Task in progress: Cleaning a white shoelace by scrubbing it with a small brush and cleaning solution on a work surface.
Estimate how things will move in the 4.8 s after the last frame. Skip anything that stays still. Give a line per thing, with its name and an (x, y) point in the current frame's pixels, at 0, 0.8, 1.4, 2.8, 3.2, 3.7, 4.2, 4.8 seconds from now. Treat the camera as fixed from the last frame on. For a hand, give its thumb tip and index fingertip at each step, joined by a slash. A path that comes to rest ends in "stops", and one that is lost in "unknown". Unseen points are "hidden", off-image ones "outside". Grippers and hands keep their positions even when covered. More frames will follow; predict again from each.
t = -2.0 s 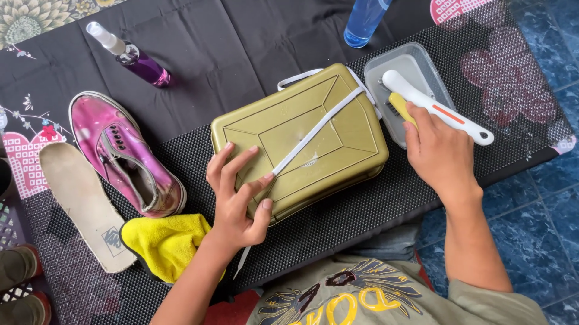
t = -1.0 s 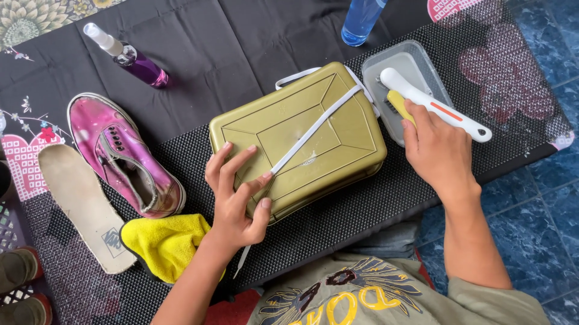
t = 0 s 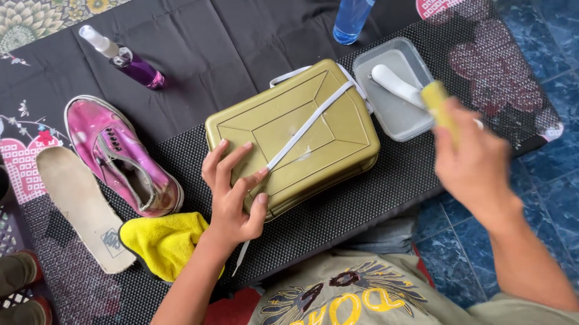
small yellow scrubbing brush: (442, 114) (435, 126) (430, 135) (318, 144) (332, 122) (341, 112) (300, 155) (304, 155)

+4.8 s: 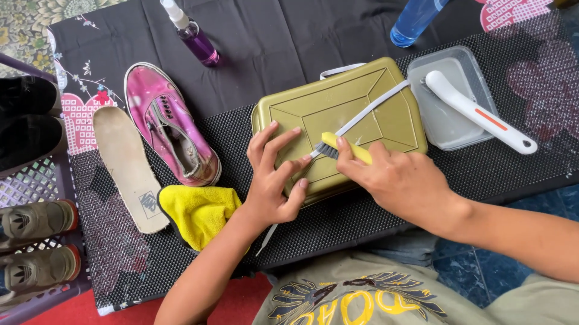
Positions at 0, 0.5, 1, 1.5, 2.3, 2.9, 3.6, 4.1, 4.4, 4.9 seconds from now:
small yellow scrubbing brush: (346, 148) (369, 127) (387, 111) (354, 139) (366, 128) (384, 113) (352, 141) (346, 148) (359, 136) (376, 117)
right hand: (376, 161)/(341, 145) (396, 139)/(366, 129) (415, 127)/(383, 110) (380, 154)/(349, 130) (395, 140)/(365, 129) (410, 125)/(382, 112) (383, 157)/(349, 135) (371, 155)/(343, 145) (382, 143)/(358, 136) (402, 125)/(377, 117)

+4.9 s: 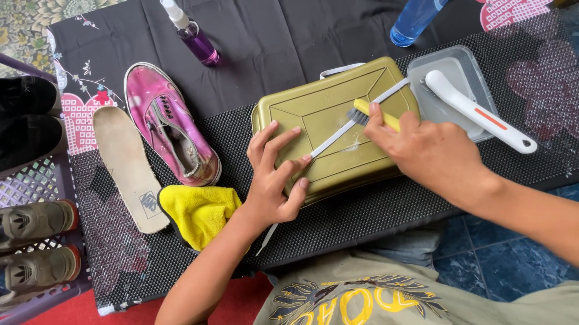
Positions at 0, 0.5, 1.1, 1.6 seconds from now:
small yellow scrubbing brush: (377, 115) (395, 100) (338, 153) (359, 134)
right hand: (403, 123)/(378, 115) (422, 114)/(393, 94) (364, 164)/(336, 146) (384, 142)/(358, 133)

